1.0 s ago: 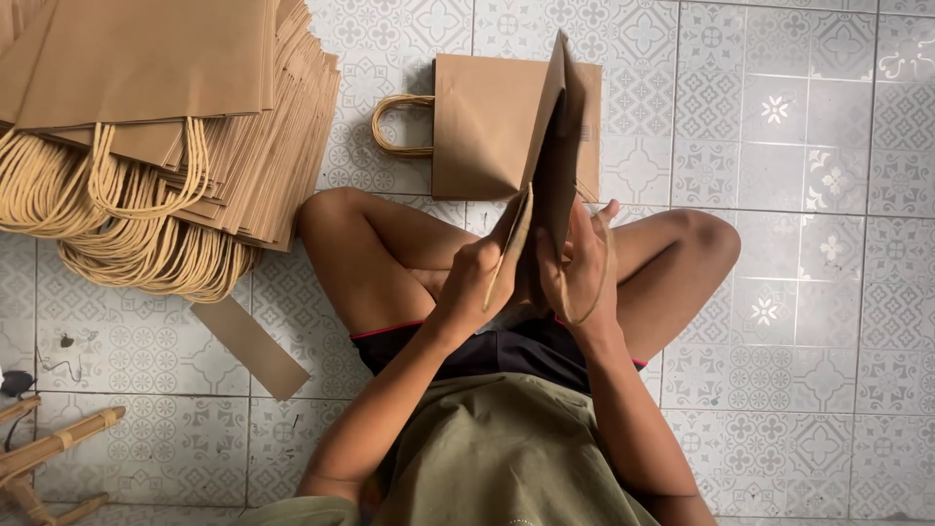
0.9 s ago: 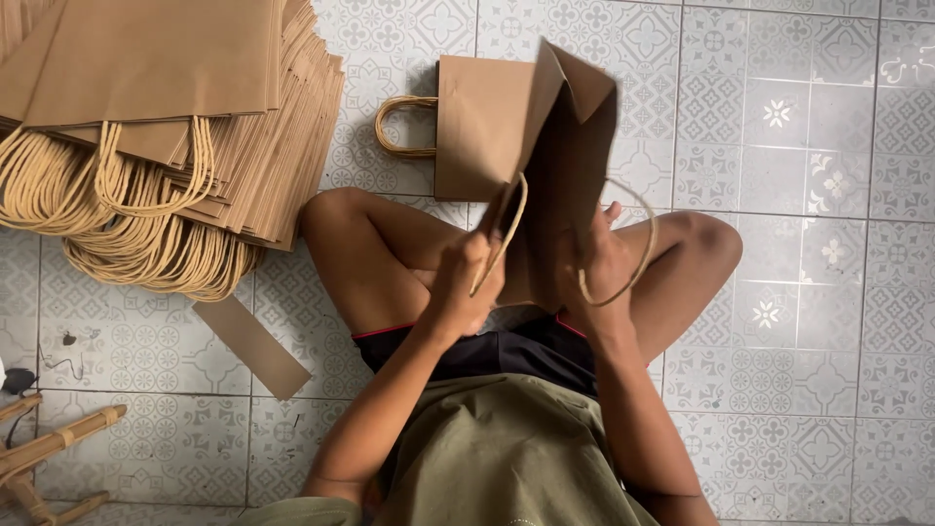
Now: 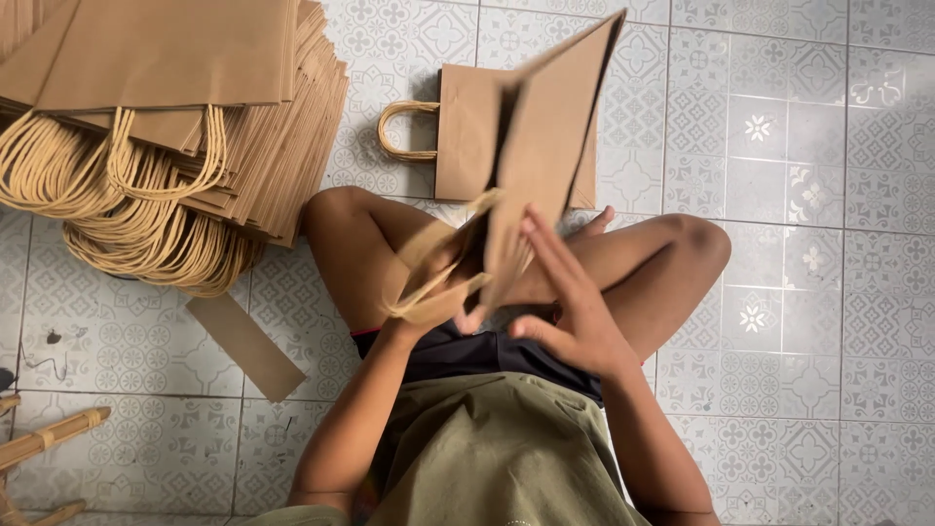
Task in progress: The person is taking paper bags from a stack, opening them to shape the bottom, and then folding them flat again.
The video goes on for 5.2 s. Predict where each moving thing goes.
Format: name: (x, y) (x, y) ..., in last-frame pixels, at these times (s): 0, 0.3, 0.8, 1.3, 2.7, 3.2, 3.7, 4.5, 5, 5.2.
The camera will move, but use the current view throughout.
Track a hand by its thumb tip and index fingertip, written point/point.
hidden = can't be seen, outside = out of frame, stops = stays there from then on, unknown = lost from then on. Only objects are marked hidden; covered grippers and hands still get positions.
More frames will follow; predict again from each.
brown paper bag with twisted handles: (538, 168) (527, 180) (517, 172) (482, 207) (481, 272) (471, 268) (481, 271) (456, 235) stops
left hand: (477, 243)/(490, 218) (413, 233)/(429, 203) (301, 202)/(373, 158) (369, 249)/(350, 183) (376, 302)/(370, 252) (358, 302)/(351, 255) (370, 295)/(363, 251) (350, 275)/(324, 215) stops
right hand: (502, 318)/(530, 216) (611, 230)/(654, 187) (613, 228)/(618, 216) (573, 268)/(593, 222) (617, 229)/(612, 238) (574, 255)/(596, 250) (637, 235)/(618, 264) (533, 335)/(546, 305) (553, 360)/(554, 275) (553, 367)/(551, 279)

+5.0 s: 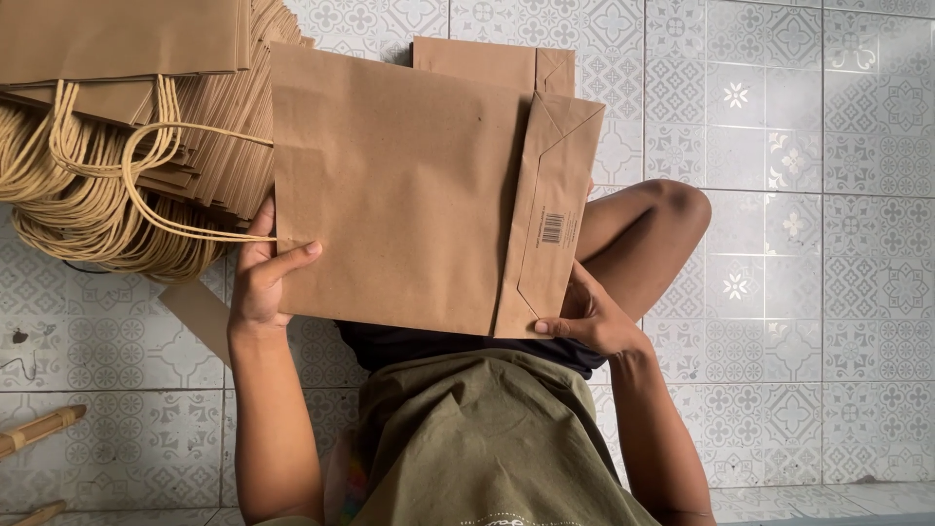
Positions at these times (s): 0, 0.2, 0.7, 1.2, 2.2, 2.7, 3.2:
brown paper bag with twisted handles: (428, 199) (424, 201) (419, 207) (434, 198) (508, 170) (502, 180) (557, 98)
left hand: (316, 244)/(285, 179) (314, 248)/(284, 185) (314, 244)/(291, 186) (313, 243)/(298, 176) (254, 151)/(242, 137) (224, 140)/(222, 136) (301, 80)/(302, 59)
right hand: (534, 326)/(533, 240) (535, 333)/(529, 244) (554, 273)/(532, 244) (565, 271)/(550, 230) (664, 209)/(651, 191) (649, 207)/(647, 194) (658, 115)/(656, 108)

